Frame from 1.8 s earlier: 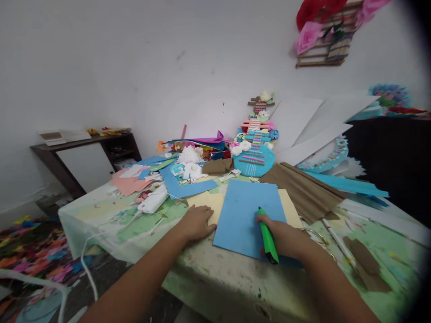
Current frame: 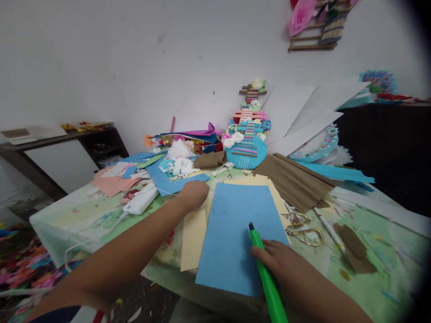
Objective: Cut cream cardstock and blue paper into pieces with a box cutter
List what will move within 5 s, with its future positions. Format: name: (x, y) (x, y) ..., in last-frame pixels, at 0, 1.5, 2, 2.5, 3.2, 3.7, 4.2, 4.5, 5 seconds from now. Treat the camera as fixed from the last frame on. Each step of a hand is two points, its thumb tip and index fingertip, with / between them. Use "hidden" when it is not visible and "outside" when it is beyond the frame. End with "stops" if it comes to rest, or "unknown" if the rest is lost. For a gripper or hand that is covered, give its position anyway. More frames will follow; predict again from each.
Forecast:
blue paper sheet: (241, 233) (260, 267) (259, 291) (254, 280) stops
green box cutter: (267, 274) (286, 315) (290, 295) (249, 259) (248, 263) (249, 264) (249, 263) (252, 264) (290, 227)
wider cream cardstock rectangle: (209, 197) (232, 268) (234, 253) (229, 244) (228, 242) (229, 244) (230, 242) (233, 242) (237, 247)
left hand: (207, 194)/(205, 193) (234, 315)/(240, 298) (238, 294)/(242, 272) (221, 288)/(226, 253) (223, 257)/(224, 237) (229, 254)/(227, 237) (233, 253)/(234, 230) (234, 254)/(235, 230) (239, 257)/(239, 233)
right hand: (270, 271)/(250, 259) (280, 308)/(271, 290) (273, 291)/(270, 261) (240, 268)/(236, 236) (236, 267)/(233, 240) (237, 267)/(234, 241) (236, 264)/(233, 241) (239, 259)/(240, 235) (271, 214)/(271, 213)

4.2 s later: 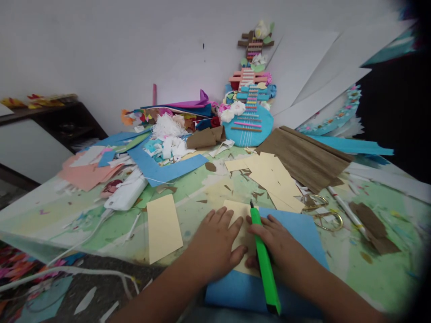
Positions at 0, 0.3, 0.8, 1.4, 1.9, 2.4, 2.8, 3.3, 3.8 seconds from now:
green box cutter: (265, 257) (270, 261) (317, 217) (310, 232) (309, 240) (304, 241) (298, 248) (298, 264) (310, 288)
wider cream cardstock rectangle: (241, 235) (245, 236) (250, 241) stops
left hand: (246, 247)/(243, 220) (246, 248)/(244, 220) (252, 250)/(249, 222) (257, 253)/(260, 219) (256, 254)/(260, 220) (257, 254)/(260, 218) (258, 252)/(259, 216) stops
right hand: (250, 259)/(244, 233) (255, 255)/(253, 228) (294, 204)/(288, 200) (276, 217)/(280, 207) (277, 222)/(280, 213) (276, 223)/(277, 215) (272, 226)/(273, 219) (271, 237)/(271, 230) (275, 254)/(279, 255)

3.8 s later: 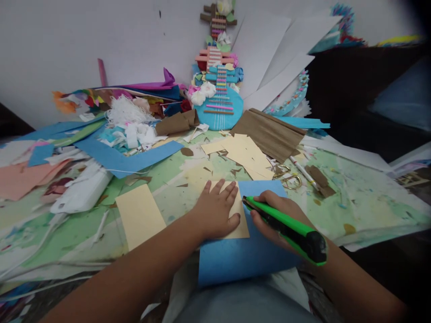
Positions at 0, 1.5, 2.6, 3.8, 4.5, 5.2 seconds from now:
blue paper sheet: (252, 236) (252, 236) (252, 236) (249, 237) (256, 240) (210, 221)
green box cutter: (284, 229) (310, 247) (309, 313) (251, 182) (242, 189) (265, 166)
wider cream cardstock rectangle: (234, 211) (234, 211) (234, 211) (226, 203) (219, 216) (232, 178)
right hand: (256, 212)/(259, 212) (269, 228)/(271, 222) (269, 263)/(270, 263) (237, 189)/(237, 170) (235, 198)/(230, 180) (250, 175)/(256, 159)

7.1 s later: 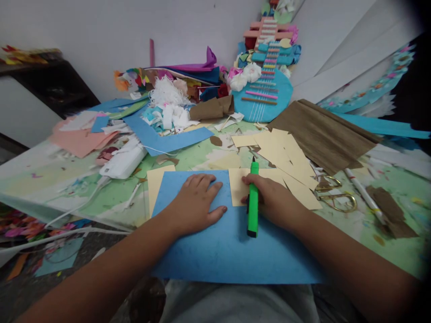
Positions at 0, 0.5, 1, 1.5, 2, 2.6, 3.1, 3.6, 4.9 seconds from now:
blue paper sheet: (234, 226) (234, 226) (234, 226) (234, 226) (234, 226) (234, 226) (234, 226) (234, 226) (251, 208)
green box cutter: (253, 197) (253, 198) (254, 196) (254, 197) (254, 199) (253, 201) (252, 198) (251, 197) (278, 214)
wider cream cardstock rectangle: (255, 186) (254, 187) (253, 187) (252, 186) (253, 186) (254, 187) (255, 187) (255, 187) (190, 156)
left hand: (224, 207)/(222, 185) (224, 208)/(222, 185) (224, 208)/(222, 185) (224, 208)/(222, 185) (224, 208)/(223, 186) (228, 219)/(235, 209) (225, 204)/(230, 187) (233, 176)/(228, 177) (194, 180)/(196, 174)
right hand: (249, 197)/(243, 184) (248, 198)/(242, 184) (250, 197)/(244, 182) (249, 196)/(244, 182) (248, 197)/(242, 184) (253, 197)/(242, 185) (251, 198)/(242, 183) (249, 197)/(241, 183) (257, 213)/(259, 186)

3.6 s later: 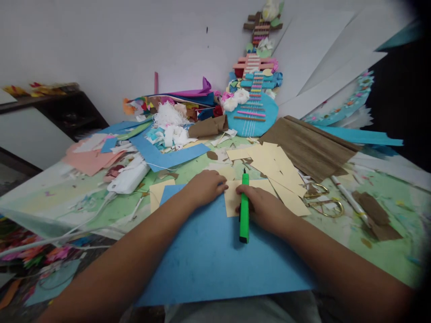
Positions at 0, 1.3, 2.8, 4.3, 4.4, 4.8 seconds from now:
blue paper sheet: (226, 240) (236, 213) (244, 225) (264, 228) (245, 206) (227, 223)
green box cutter: (244, 206) (261, 218) (230, 276) hidden (346, 161) (290, 150)
wider cream cardstock rectangle: (248, 196) (189, 168) (212, 238) hidden (286, 140) (269, 154)
left hand: (227, 187)/(224, 188) (190, 191)/(192, 186) (165, 257)/(172, 236) (195, 167)/(184, 161) (184, 158)/(178, 147) (183, 159)/(184, 152)
right hand: (243, 206)/(235, 193) (244, 218)/(244, 194) (229, 268)/(215, 255) unknown

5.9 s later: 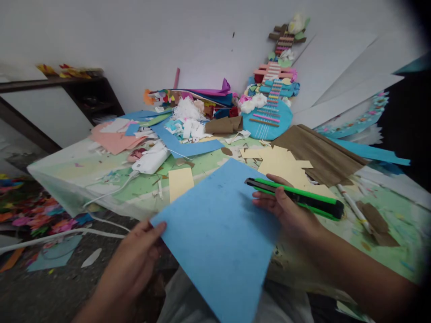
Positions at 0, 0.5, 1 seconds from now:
blue paper sheet: (221, 231) (201, 213) (211, 202)
green box cutter: (295, 197) (274, 204) (267, 217)
left hand: (172, 221)/(171, 222) (148, 189)/(143, 193) (95, 208)/(86, 201)
right hand: (277, 182)/(267, 173) (256, 200)/(248, 187) (260, 209)/(247, 200)

